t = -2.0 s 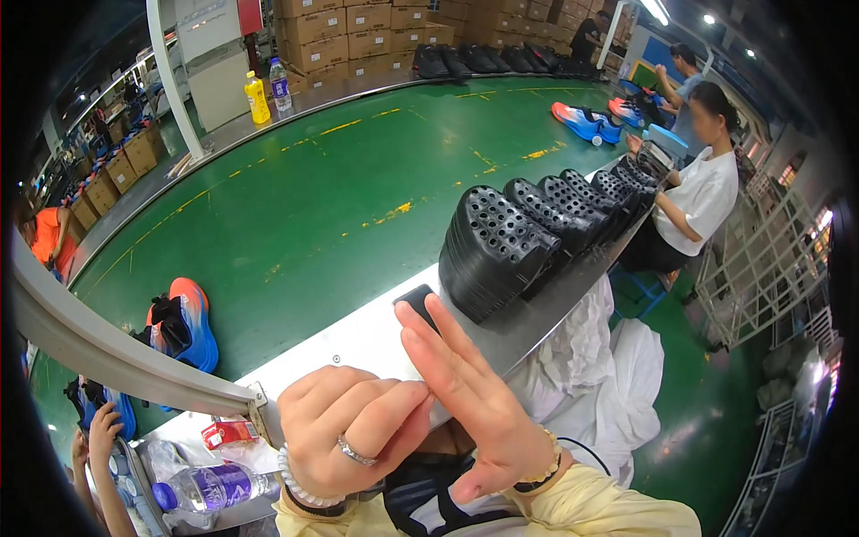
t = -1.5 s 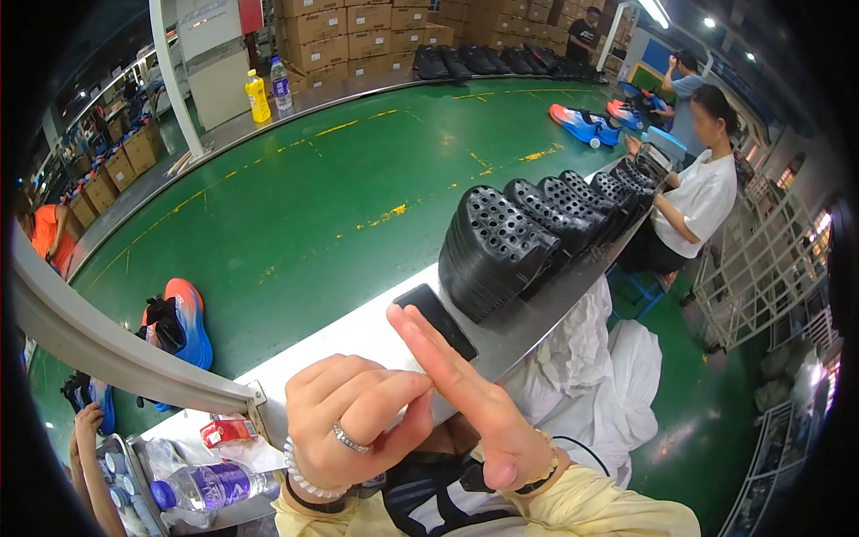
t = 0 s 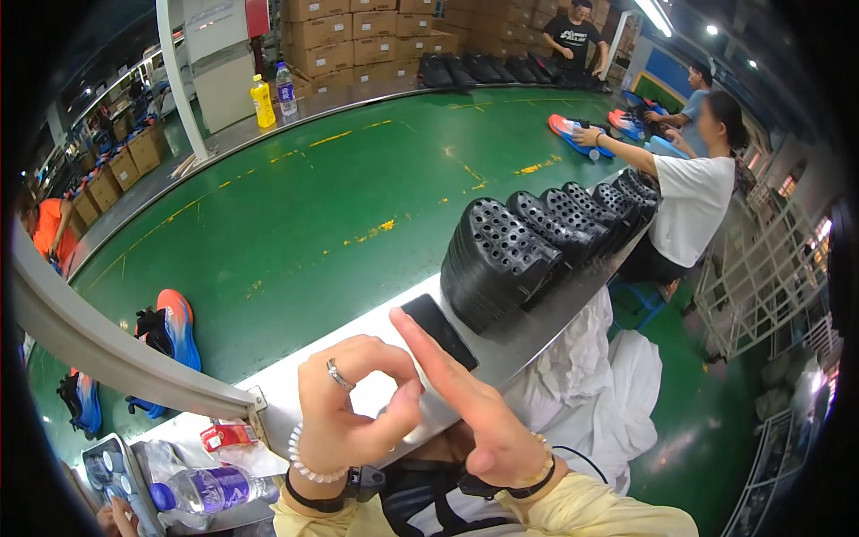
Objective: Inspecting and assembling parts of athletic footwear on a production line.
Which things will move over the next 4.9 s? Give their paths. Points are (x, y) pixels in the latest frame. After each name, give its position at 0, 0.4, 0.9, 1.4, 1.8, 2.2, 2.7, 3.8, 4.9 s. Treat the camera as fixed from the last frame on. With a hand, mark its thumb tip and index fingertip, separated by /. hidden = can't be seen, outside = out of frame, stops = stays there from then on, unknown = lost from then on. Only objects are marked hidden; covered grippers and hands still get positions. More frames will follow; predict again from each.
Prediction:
left hand: (409, 390)/(406, 377) (422, 392)/(415, 382) (408, 389)/(409, 382) (389, 374)/(390, 369) (403, 382)/(401, 374) (409, 378)/(416, 373) (420, 374)/(421, 365) (411, 368)/(418, 357) (415, 365)/(422, 356)
right hand: (446, 472)/(407, 320) (455, 484)/(409, 323) (387, 462)/(415, 319) (393, 456)/(421, 318) (398, 458)/(415, 318) (384, 442)/(415, 313) (403, 445)/(414, 317) (388, 428)/(418, 310) (398, 432)/(421, 313)

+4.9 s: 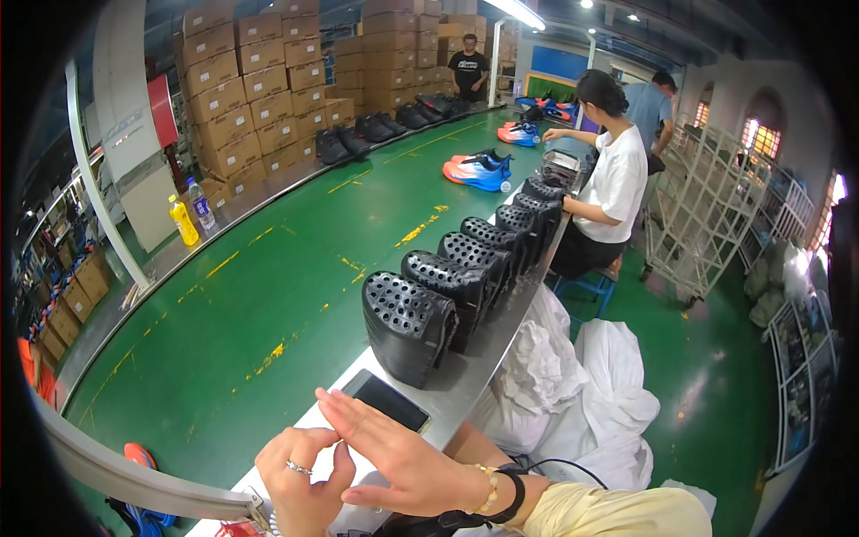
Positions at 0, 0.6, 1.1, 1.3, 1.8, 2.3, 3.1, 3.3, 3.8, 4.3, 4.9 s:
left hand: (339, 442)/(337, 435) (339, 440)/(333, 438) (357, 457)/(342, 451) (359, 461)/(342, 456) (356, 469)/(343, 465) (349, 467)/(342, 464) (345, 461)/(336, 453) (359, 465)/(347, 457) (352, 466)/(341, 460) (336, 460)/(331, 457) (335, 457)/(329, 448)
right hand: (341, 498)/(327, 400) (338, 492)/(327, 393) (431, 471)/(316, 414) (437, 484)/(313, 422) (413, 528)/(315, 421) outside/(320, 421) outside/(321, 407) unknown

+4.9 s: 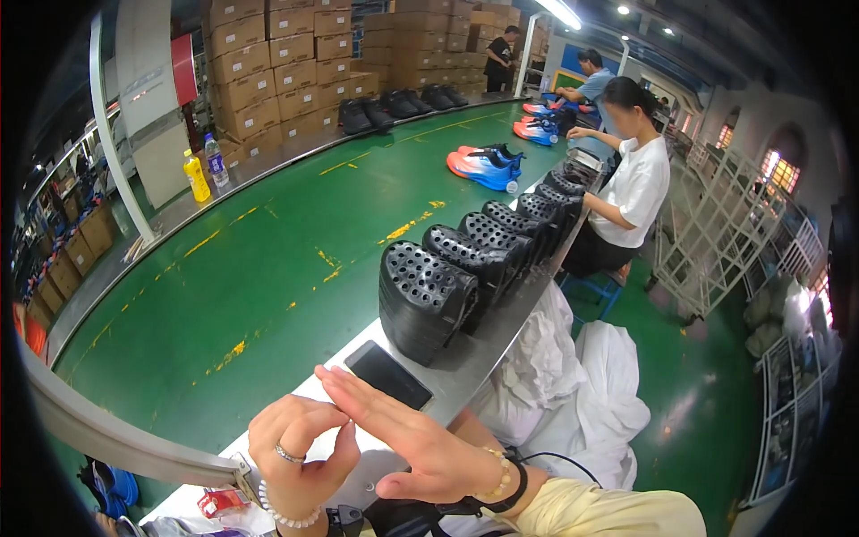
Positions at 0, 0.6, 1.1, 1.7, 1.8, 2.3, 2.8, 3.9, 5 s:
left hand: (342, 430)/(339, 420) (350, 420)/(354, 410) (355, 417)/(359, 409) (357, 411)/(345, 407) (352, 416)/(343, 410) (365, 427)/(358, 422) (354, 431)/(348, 424) (359, 441)/(351, 430) (362, 450)/(359, 439)
right hand: (369, 495)/(332, 379) (355, 481)/(340, 369) unknown

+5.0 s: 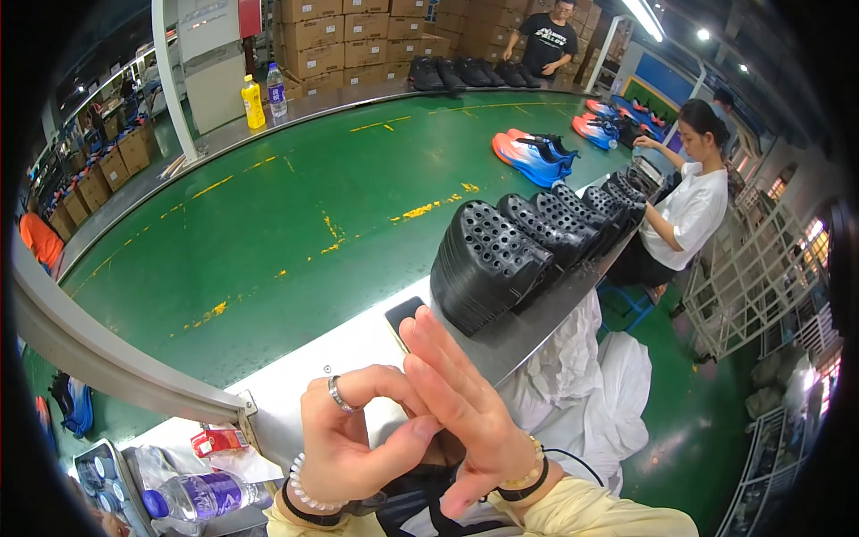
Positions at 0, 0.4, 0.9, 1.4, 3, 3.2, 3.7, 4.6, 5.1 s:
left hand: (423, 418)/(423, 405) (412, 399)/(413, 393) (427, 414)/(421, 401) (422, 415)/(416, 398) (389, 390)/(378, 380) (395, 386)/(385, 379) (387, 364)/(387, 361) (395, 360)/(393, 358) (399, 354)/(397, 352)
right hand: (446, 531)/(399, 355) (405, 492)/(391, 347) (544, 503)/(388, 339) (481, 523)/(395, 349) (518, 509)/(379, 369) (444, 516)/(398, 366) (433, 480)/(401, 342) (417, 461)/(401, 346) (442, 459)/(424, 328)

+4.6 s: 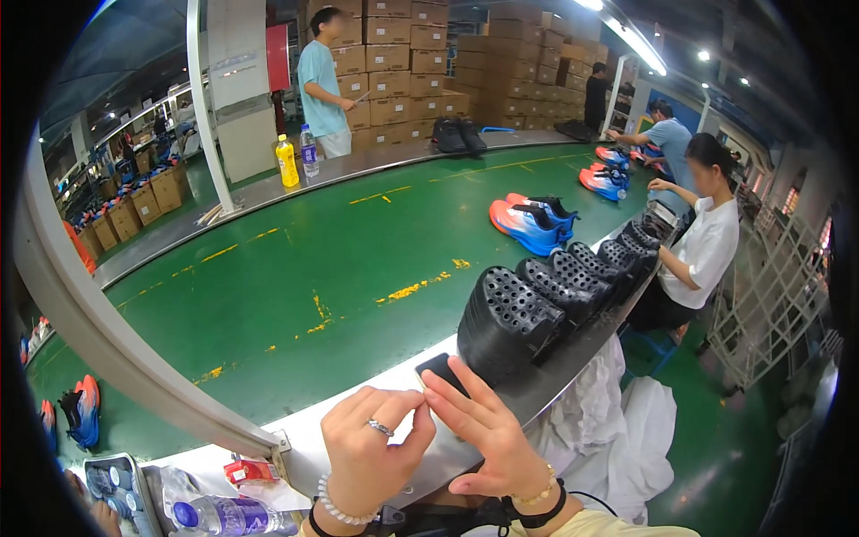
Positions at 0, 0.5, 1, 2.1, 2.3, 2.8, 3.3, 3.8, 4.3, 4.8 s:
left hand: (421, 406)/(419, 403) (425, 400)/(423, 398) (425, 406)/(426, 394) (451, 402)/(448, 388) (445, 395)/(444, 385) (467, 392)/(467, 375) (466, 384)/(459, 373) (493, 373)/(492, 361) (489, 367)/(496, 357) (492, 362)/(499, 354)
right hand: (436, 487)/(427, 393) (457, 485)/(446, 379) (457, 510)/(444, 382) (477, 504)/(466, 374) unknown

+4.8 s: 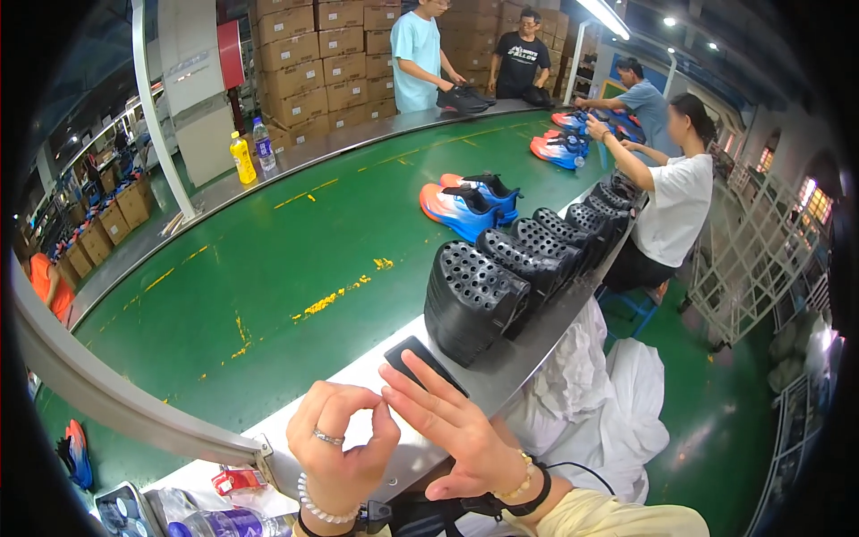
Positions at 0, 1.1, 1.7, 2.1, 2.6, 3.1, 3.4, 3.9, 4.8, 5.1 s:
left hand: (377, 405)/(374, 404) (394, 392)/(395, 387) (408, 380)/(407, 375) (411, 374)/(411, 370) (426, 362)/(429, 352) (430, 355)/(432, 347) (437, 353)/(439, 345) (446, 341)/(447, 334) (457, 330)/(459, 319) (474, 327)/(476, 315)

